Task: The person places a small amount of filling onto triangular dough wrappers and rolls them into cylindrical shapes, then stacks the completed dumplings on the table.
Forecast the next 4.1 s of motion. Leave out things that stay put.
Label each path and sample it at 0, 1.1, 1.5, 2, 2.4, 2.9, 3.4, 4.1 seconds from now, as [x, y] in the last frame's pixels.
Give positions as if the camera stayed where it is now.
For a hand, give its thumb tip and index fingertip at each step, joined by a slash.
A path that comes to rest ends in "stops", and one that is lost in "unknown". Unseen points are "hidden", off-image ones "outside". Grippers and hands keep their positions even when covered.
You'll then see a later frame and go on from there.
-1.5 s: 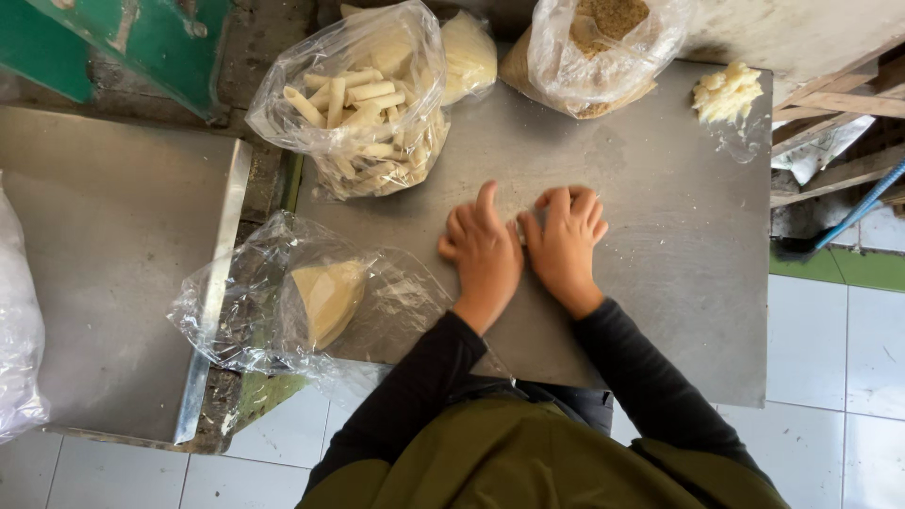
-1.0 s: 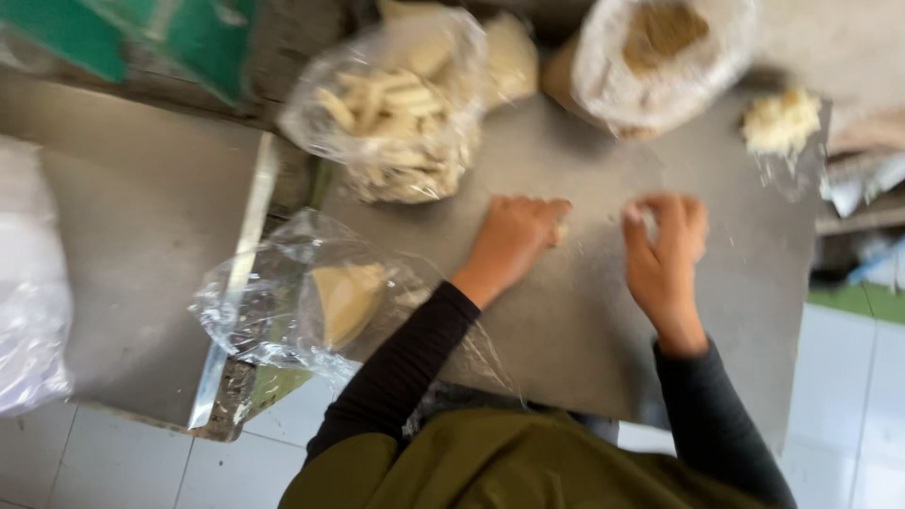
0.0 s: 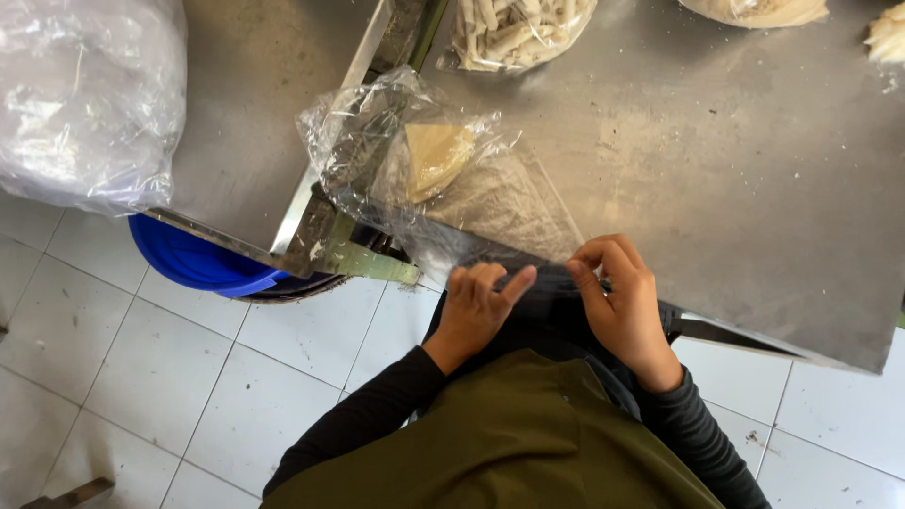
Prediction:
clear plastic wrapper bag: [431, 181] [436, 214] [413, 210] [438, 201] [450, 179] [459, 223] [427, 217] [427, 217]
stack of triangular dough wrappers: hidden hidden hidden hidden hidden [779, 305] [571, 167] [573, 130]
left hand: [519, 295]/[531, 269] [439, 278]/[444, 264] [427, 275]/[432, 261] [448, 264]/[451, 251] [541, 259]/[543, 213] [585, 270]/[587, 231] [564, 178]/[557, 142] [571, 231]/[576, 205]
right hand: [572, 264]/[579, 263] [449, 215]/[457, 198] [435, 202]/[432, 185] [441, 174]/[436, 153] [509, 222]/[509, 218] [837, 296]/[817, 288] [604, 155]/[611, 149] [612, 118]/[623, 113]

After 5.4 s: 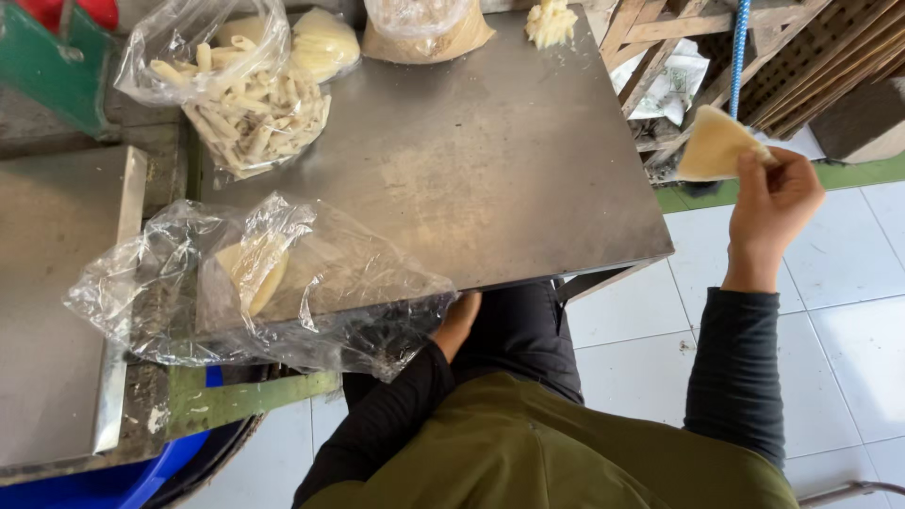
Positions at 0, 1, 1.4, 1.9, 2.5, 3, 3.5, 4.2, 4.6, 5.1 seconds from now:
stack of triangular dough wrappers: [717, 146] [426, 132] [424, 99] [430, 96] [393, 94] [385, 88] [427, 95] [427, 117] [398, 101] [400, 101]
single triangular dough wrapper: hidden hidden hidden hidden [494, 67] [455, 87] [460, 68] hidden hidden hidden
left hand: [498, 316]/[492, 300] [383, 89]/[379, 74] [401, 92]/[439, 103] [388, 93]/[444, 99] [384, 105]/[393, 89] [377, 101]/[384, 83] [381, 92]/[441, 97] [420, 126]/[429, 113] [393, 114]/[398, 99] [395, 113]/[400, 97]
right hand: [755, 154]/[758, 156] [449, 105]/[452, 104] [425, 116]/[429, 100] [433, 127]/[429, 104] [510, 59]/[509, 57] [456, 109]/[450, 103] [434, 128]/[426, 102] [492, 70]/[485, 72] [471, 108]/[458, 97] [468, 126]/[447, 114]

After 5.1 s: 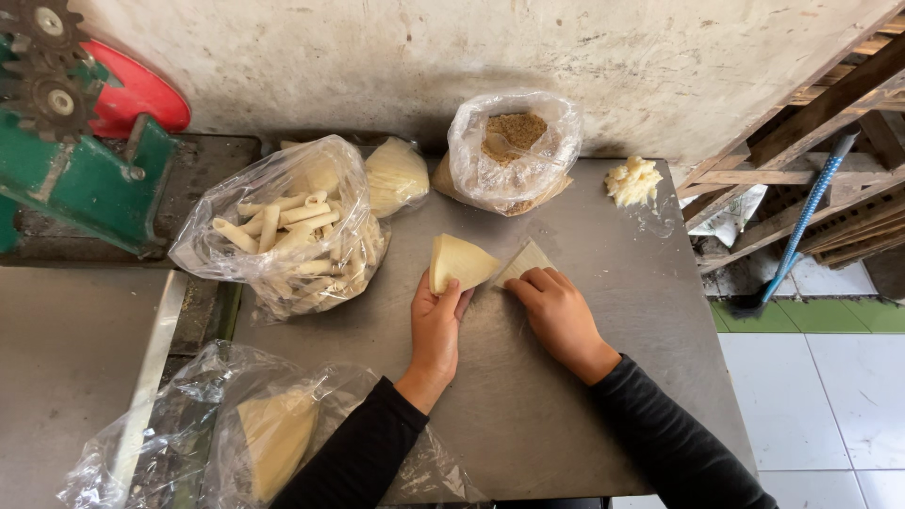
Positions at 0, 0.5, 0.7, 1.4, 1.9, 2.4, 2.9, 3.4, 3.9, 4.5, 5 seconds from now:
stack of triangular dough wrappers: [460, 264] [460, 265] [461, 266] [495, 273] [500, 277] [450, 261] [452, 262] [461, 263] [494, 265] [454, 265] [458, 266]
single triangular dough wrapper: hidden hidden hidden hidden hidden [551, 249] [510, 272] [513, 270] [495, 275] [495, 275] hidden
single triangular dough wrapper: hidden hidden hidden hidden hidden hidden hidden hidden hidden [559, 251] [525, 284]
left hand: [453, 278]/[459, 258] [454, 279]/[460, 257] [455, 280]/[461, 258] [448, 277]/[495, 263] [473, 284]/[504, 268] [442, 273]/[453, 254] [442, 275]/[453, 257] [450, 276]/[460, 256] [475, 286]/[499, 267] [447, 282]/[454, 259] [449, 288]/[456, 262]
right hand: [529, 297]/[508, 284] [529, 300]/[508, 286] [528, 299]/[509, 286] [498, 311]/[503, 288] [505, 306]/[499, 293] [581, 240]/[581, 237] [528, 303]/[509, 289] [510, 306]/[507, 297] [501, 302]/[501, 279] [562, 273]/[559, 267] [535, 319]/[521, 305]

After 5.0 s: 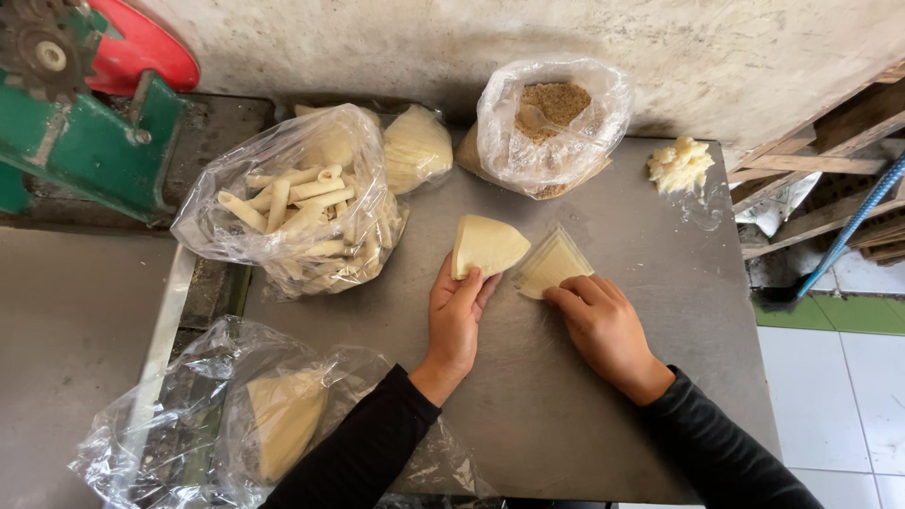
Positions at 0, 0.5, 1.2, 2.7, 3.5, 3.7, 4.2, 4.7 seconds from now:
stack of triangular dough wrappers: [486, 246] [502, 254] [539, 284] [508, 260] [546, 288] [548, 289] [546, 283] [477, 251]
single triangular dough wrapper: hidden hidden [538, 293] [566, 279] hidden hidden hidden hidden
single triangular dough wrapper: hidden hidden hidden hidden hidden [545, 298] [549, 290] [582, 269]
left hand: [475, 269]/[484, 241] [488, 275]/[500, 244] [536, 305]/[550, 281] [483, 271]/[506, 252] [538, 313]/[558, 284] [543, 311]/[558, 286] [547, 305]/[557, 282] [464, 263]/[476, 247]
right hand: [564, 306]/[550, 291] [556, 305]/[565, 287] [557, 305]/[558, 290] [551, 320]/[563, 300] [560, 319]/[559, 296] [567, 306]/[566, 297] [562, 316]/[565, 300] [595, 292]/[589, 281]

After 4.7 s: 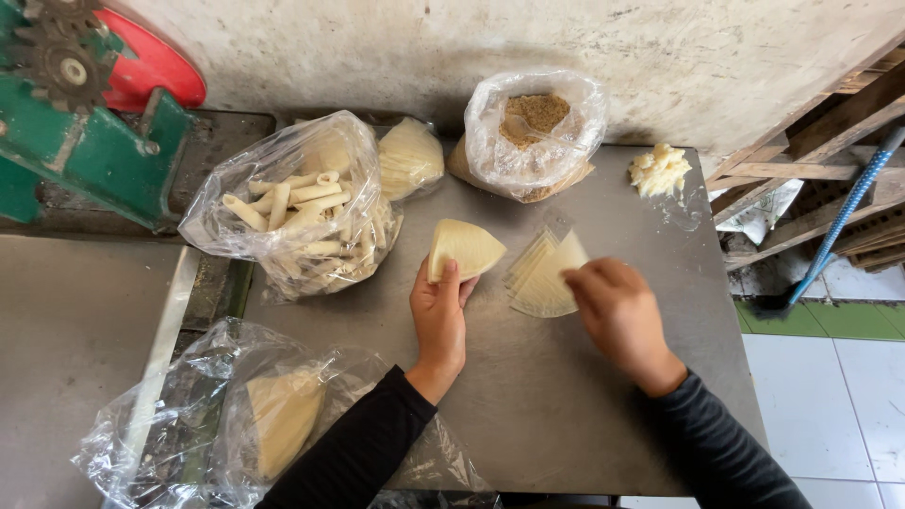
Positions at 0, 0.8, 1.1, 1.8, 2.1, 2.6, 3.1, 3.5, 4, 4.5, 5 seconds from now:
stack of triangular dough wrappers: [462, 250] [504, 264] [531, 286] [459, 250] [471, 251] [497, 261] [539, 291] [535, 292] [482, 255] [490, 260] [492, 260]
single triangular dough wrapper: [563, 264] [548, 286] hidden hidden hidden hidden hidden hidden hidden hidden hidden
single triangular dough wrapper: hidden hidden hidden hidden hidden hidden hidden [542, 283] [572, 261] [551, 298] [553, 299]
left hand: [450, 261]/[462, 246] [477, 269]/[498, 250] [527, 311]/[543, 281] [449, 266]/[454, 243] [458, 273]/[465, 246] [487, 287]/[493, 253] [534, 316]/[547, 283] [539, 320]/[544, 284] [469, 267]/[482, 250] [478, 272]/[490, 254] [480, 271]/[489, 253]
right hand: [576, 286]/[570, 275] [541, 304]/[554, 293] [536, 318]/[544, 286] [572, 296]/[568, 288] [554, 318]/[552, 312] [547, 326]/[556, 311] [549, 318]/[552, 297] [559, 316]/[554, 300] [582, 292]/[578, 281] [559, 330]/[551, 327] [559, 336]/[552, 334]

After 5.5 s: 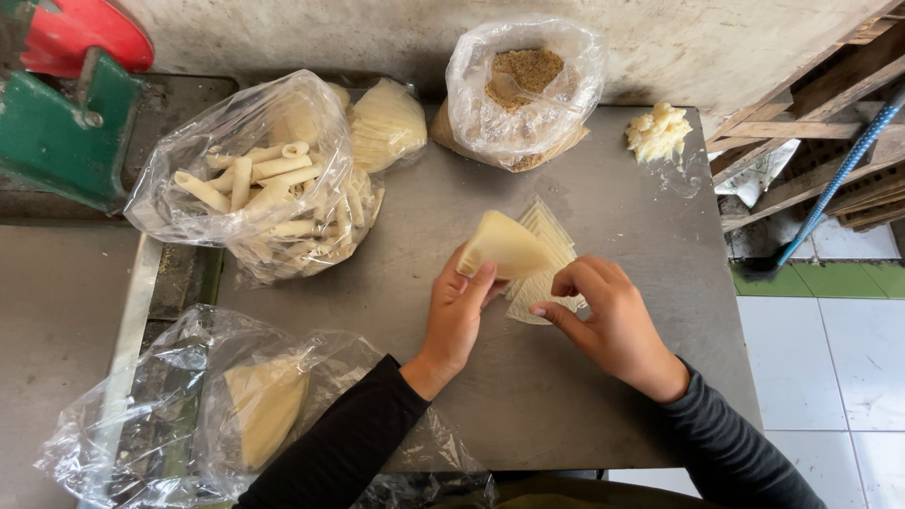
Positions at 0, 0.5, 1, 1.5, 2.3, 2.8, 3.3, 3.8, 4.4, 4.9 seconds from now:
stack of triangular dough wrappers: [502, 247] [528, 273] [527, 272] [522, 267] [465, 233] [472, 237] [480, 241] [492, 245] [546, 287] [476, 240]
single triangular dough wrapper: hidden hidden [531, 276] [530, 271] [569, 242] [538, 292] [540, 295] [539, 300] [544, 301] [548, 302]
single triangular dough wrapper: hidden hidden hidden hidden hidden hidden hidden hidden [549, 293] [588, 239]
left hand: [488, 262]/[502, 236] [518, 289]/[539, 265] [522, 287]/[538, 262] [528, 295]/[534, 261] [462, 249]/[470, 226] [468, 253]/[474, 231] [475, 258]/[481, 233] [488, 262]/[495, 237] [549, 317]/[547, 272] [468, 257]/[467, 225]
right hand: [537, 311]/[560, 295] [534, 311]/[542, 277] [550, 287]/[547, 275] [541, 298]/[538, 291] [592, 263]/[587, 253] [554, 330]/[543, 317] [554, 335]/[544, 323] [540, 344]/[542, 320] [553, 321]/[555, 308] [595, 274]/[593, 262]

